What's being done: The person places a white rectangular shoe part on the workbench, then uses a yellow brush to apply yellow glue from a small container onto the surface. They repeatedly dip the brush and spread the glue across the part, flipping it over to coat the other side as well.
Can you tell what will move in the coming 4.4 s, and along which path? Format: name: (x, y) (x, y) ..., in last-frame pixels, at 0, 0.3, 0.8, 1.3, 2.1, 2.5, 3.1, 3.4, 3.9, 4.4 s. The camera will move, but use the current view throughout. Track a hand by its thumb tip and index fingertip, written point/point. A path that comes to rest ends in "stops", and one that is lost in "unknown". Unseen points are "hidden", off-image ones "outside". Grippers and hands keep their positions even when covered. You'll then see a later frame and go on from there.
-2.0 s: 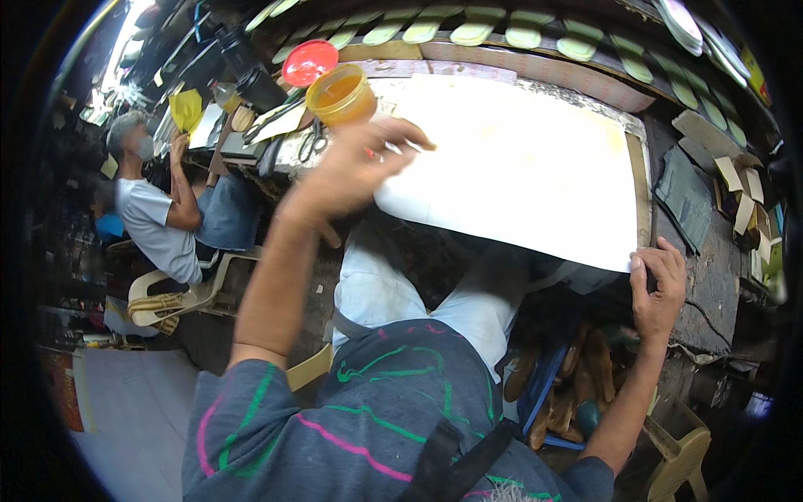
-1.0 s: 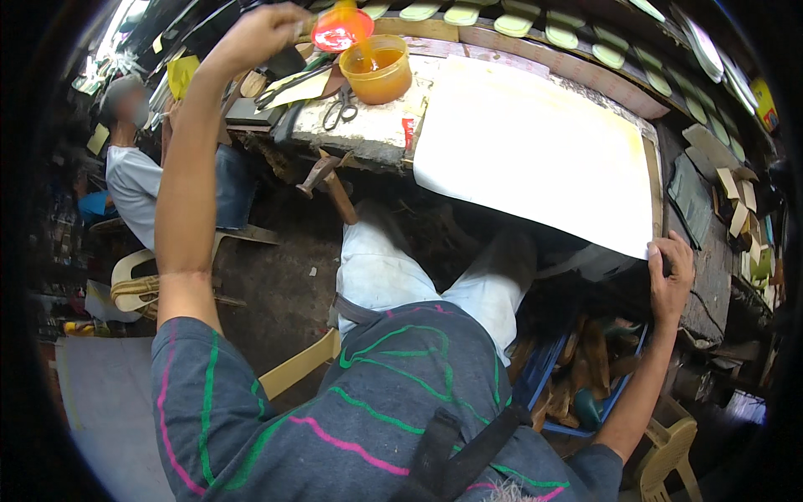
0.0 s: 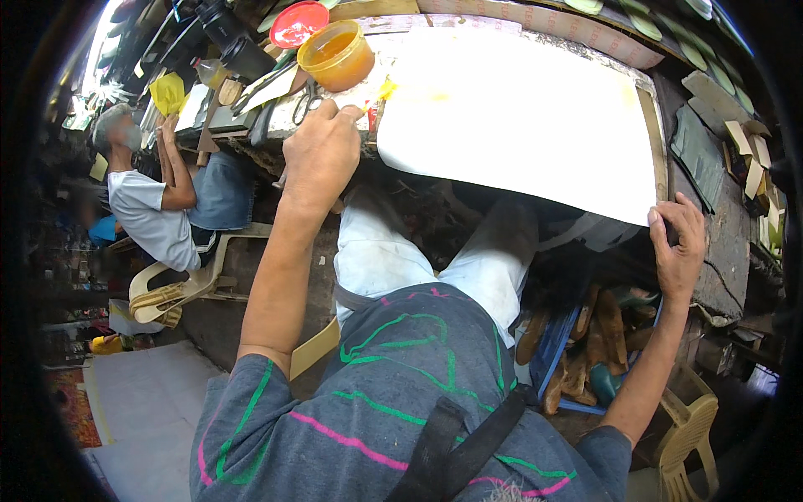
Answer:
yellow glue brush: (371, 103) (403, 107) (536, 120) (600, 136) (451, 119) (647, 180) (612, 146) (617, 189) (564, 149) (381, 106)
left hand: (351, 125)/(356, 115) (389, 129)/(393, 117) (517, 142)/(523, 129) (576, 142)/(581, 138) (436, 141)/(438, 130) (618, 195)/(623, 186) (591, 147)/(592, 140) (597, 180)/(600, 174) (534, 160)/(544, 152) (362, 114)/(365, 107)
right hand: (657, 214)/(659, 211) (658, 215)/(659, 211) (663, 218)/(667, 209) (658, 218)/(662, 219) (658, 233)/(665, 216) (650, 233)/(656, 218) (651, 233)/(656, 219) (651, 234)/(655, 220) (658, 235)/(658, 218) (660, 236)/(659, 218)

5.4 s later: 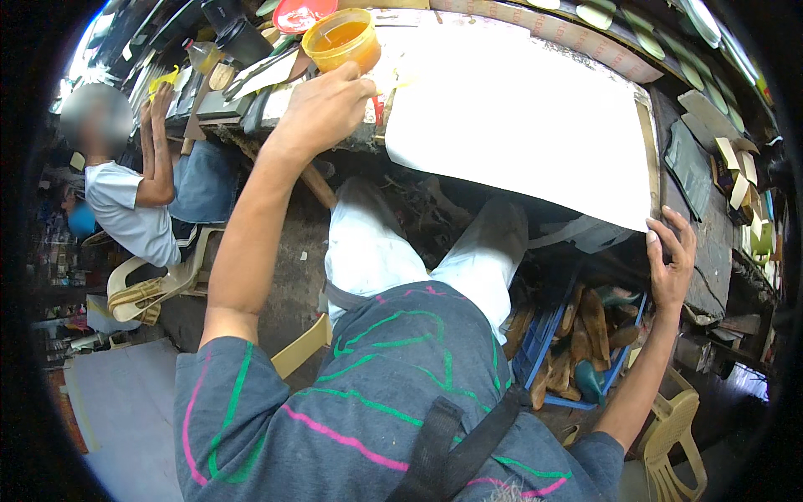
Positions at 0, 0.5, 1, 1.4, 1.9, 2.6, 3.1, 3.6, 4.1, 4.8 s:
yellow glue brush: (380, 89) (363, 121) (363, 127) (673, 221) (670, 239) hidden (632, 23) outside outside (435, 43)
white rectangular sheet: (524, 122) (524, 122) (530, 127) (527, 135) (531, 145) (541, 82) (531, 80) (627, 75) (528, 159) (523, 134)
left hand: (360, 100)/(365, 93) (346, 158)/(354, 127) (359, 153)/(370, 147) (626, 197)/(655, 198) (650, 205)/(646, 195) (591, 13)/(563, 15) (284, 35)/(288, 44) unknown
right hand: (654, 237)/(653, 224) (639, 244)/(652, 227) (589, 210)/(583, 208) (570, 222)/(583, 220) (569, 221)/(582, 219) (413, 210)/(489, 152) (421, 149)/(427, 136) unknown

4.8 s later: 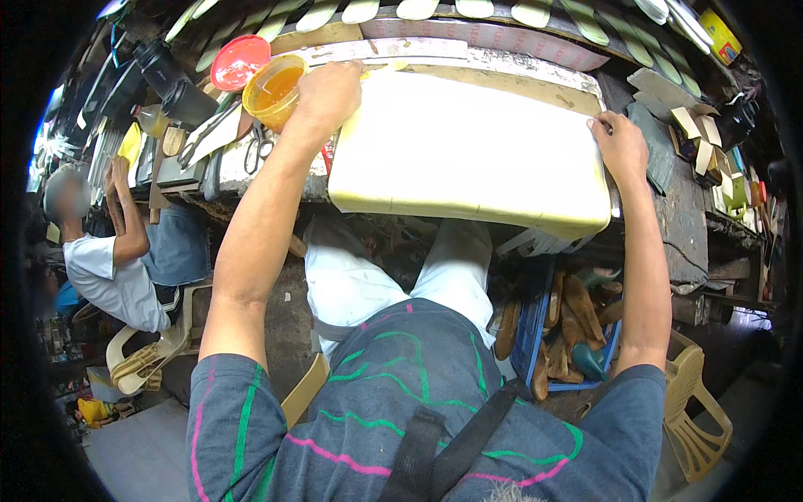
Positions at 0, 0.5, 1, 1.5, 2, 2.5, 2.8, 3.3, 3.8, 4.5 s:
yellow glue brush: (373, 73) (355, 66) (238, 91) (226, 58) (250, 117) (351, 105) (347, 86) (335, 131) (363, 94) (355, 88)
left hand: (346, 82)/(348, 74) (335, 76)/(333, 56) (210, 101)/(218, 87) (205, 72)/(208, 64) (216, 114)/(229, 109) (333, 114)/(336, 110) (328, 105)/(335, 94) (313, 144)/(318, 138) (345, 109)/(348, 102) (337, 99)/(338, 94)
right hand: (592, 121)/(600, 118) (591, 108)/(596, 103) (643, 154)/(646, 137) (648, 160)/(656, 142) (641, 162)/(644, 141) (618, 169)/(613, 151) (617, 168)/(611, 152) unknown

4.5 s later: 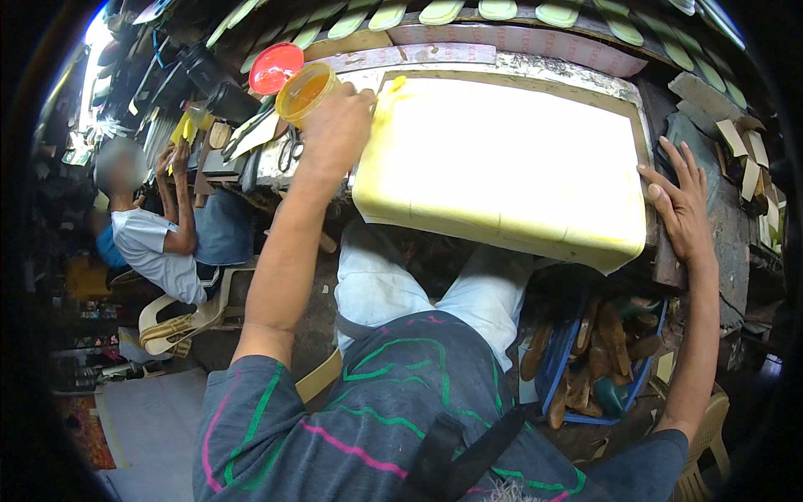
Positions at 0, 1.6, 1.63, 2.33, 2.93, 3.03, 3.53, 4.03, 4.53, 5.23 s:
yellow glue brush: (383, 94) (527, 108) (544, 113) (293, 94) (264, 112) (312, 124) (514, 112) (515, 110) (566, 113) (552, 128)
left hand: (364, 105)/(366, 100) (493, 129)/(497, 119) (518, 134)/(522, 124) (275, 94)/(280, 89) (246, 118)/(255, 114) (278, 132)/(290, 125) (484, 126)/(494, 117) (491, 131)/(493, 122) (535, 122)/(544, 118) (526, 148)/(529, 141)
right hand: (652, 188)/(648, 170) (653, 191)/(647, 171) (653, 190)/(647, 172) (676, 176)/(689, 144) (669, 185)/(672, 157) (663, 188)/(661, 162) (654, 187)/(643, 171) (657, 187)/(646, 163) (652, 189)/(639, 173) (657, 184)/(656, 151)

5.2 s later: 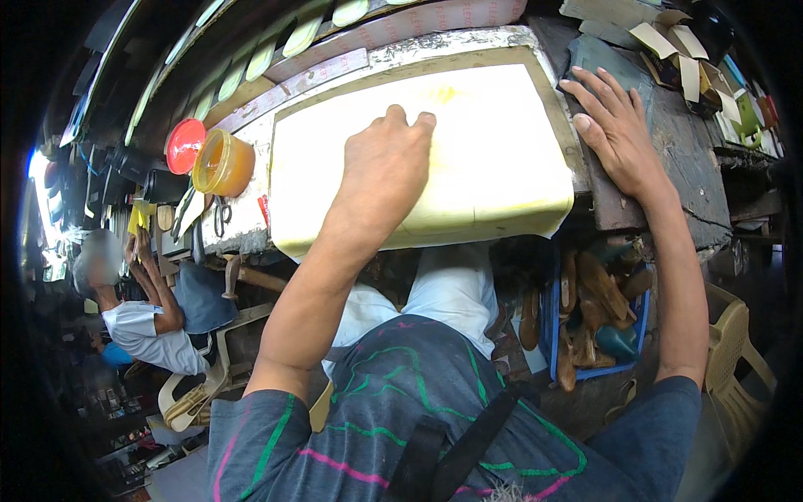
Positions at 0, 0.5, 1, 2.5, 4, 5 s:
yellow glue brush: (437, 108) (483, 74) (505, 119) (501, 167) (211, 169) (291, 160)
left hand: (413, 139)/(419, 130) (457, 85)/(464, 78) (470, 127)/(480, 120) (470, 157)/(478, 150) (190, 173)/(195, 166) (281, 181)/(286, 169)
right hand: (576, 121)/(567, 86) (563, 141)/(569, 75) (568, 130)/(572, 71) (572, 127)/(578, 68) (608, 103)/(613, 70) (604, 105)/(614, 69)

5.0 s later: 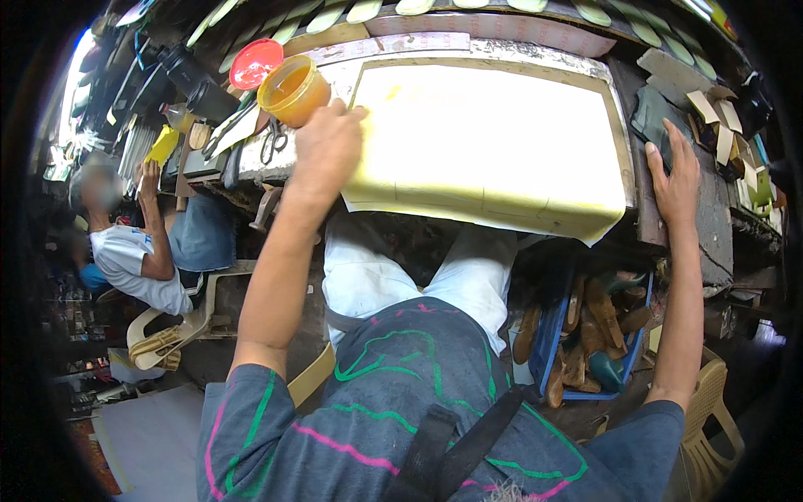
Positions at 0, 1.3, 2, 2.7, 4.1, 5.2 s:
yellow glue brush: (375, 107) (531, 138) (586, 154) (575, 119) (365, 84) (574, 229)
left hand: (359, 123)/(365, 114) (506, 146)/(510, 142) (553, 154)/(555, 147) (541, 123)/(544, 120) (345, 100)/(349, 94) (525, 216)/(533, 203)
right hand: (653, 147)/(667, 121) (654, 145)/(667, 119) (655, 145)/(668, 121) (657, 146)/(670, 123) (664, 147)/(674, 127) (676, 168)/(688, 142)

